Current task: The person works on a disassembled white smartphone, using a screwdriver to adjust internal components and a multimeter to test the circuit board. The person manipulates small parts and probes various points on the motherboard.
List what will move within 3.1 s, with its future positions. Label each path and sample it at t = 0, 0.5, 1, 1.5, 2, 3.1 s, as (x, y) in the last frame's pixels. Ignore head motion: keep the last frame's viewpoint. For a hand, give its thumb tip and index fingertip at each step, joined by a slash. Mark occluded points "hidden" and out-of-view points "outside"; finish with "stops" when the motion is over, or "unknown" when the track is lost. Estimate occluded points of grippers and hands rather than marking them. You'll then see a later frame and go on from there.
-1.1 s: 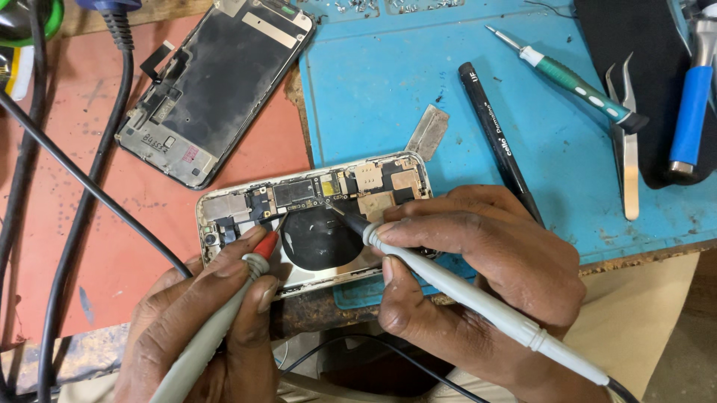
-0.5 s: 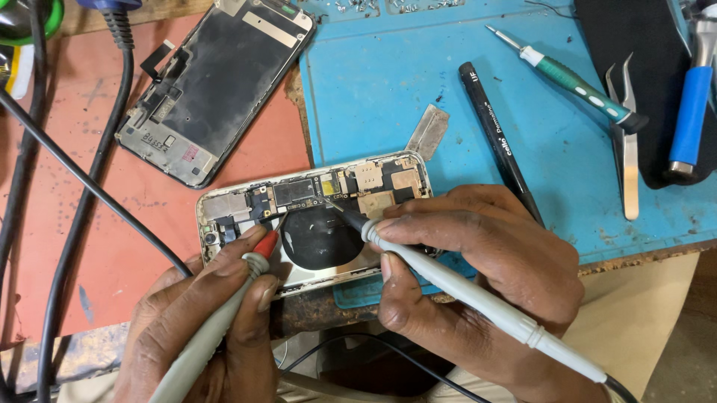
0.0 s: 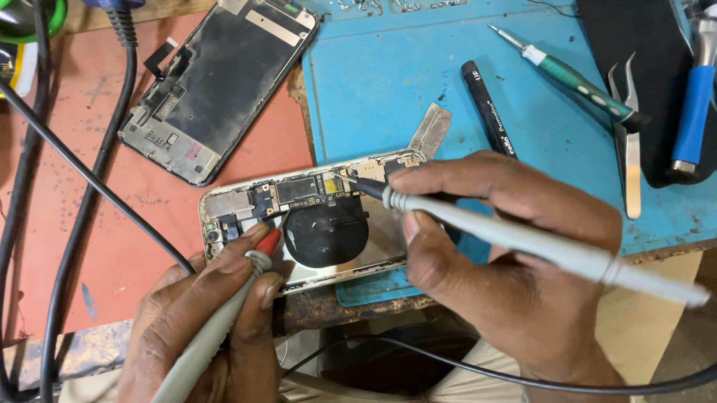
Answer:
gray multimeter probe with black tip: (518, 236) (499, 160) (496, 162) (495, 163) stops
right hand: (389, 221)/(406, 167) (378, 188)/(392, 156) (378, 192)/(389, 155) (378, 195)/(385, 154) (375, 194)/(386, 157) (378, 200)/(385, 159)

